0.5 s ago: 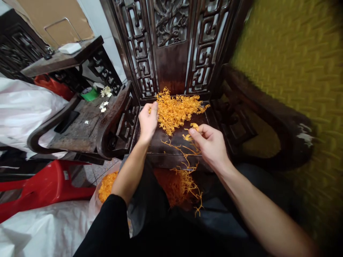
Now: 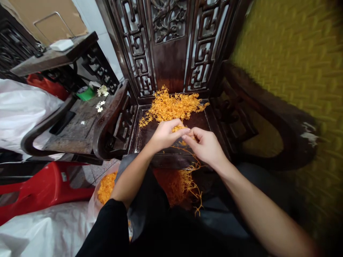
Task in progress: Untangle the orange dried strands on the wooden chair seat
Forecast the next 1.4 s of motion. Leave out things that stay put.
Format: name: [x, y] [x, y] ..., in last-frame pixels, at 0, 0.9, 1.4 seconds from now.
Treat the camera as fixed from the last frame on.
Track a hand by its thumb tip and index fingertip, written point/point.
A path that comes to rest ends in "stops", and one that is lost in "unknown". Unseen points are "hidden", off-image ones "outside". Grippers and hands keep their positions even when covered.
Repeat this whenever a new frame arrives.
branching orange dried strand: [181, 133] [200, 143] hidden
handful of orange dried bits: [176, 128] [164, 199] [100, 194]
left hand: [192, 131]/[185, 134] [184, 205]/[178, 202] [103, 190]/[104, 187]
right hand: [183, 134]/[187, 140] [224, 113]/[231, 123] [188, 197]/[184, 186]

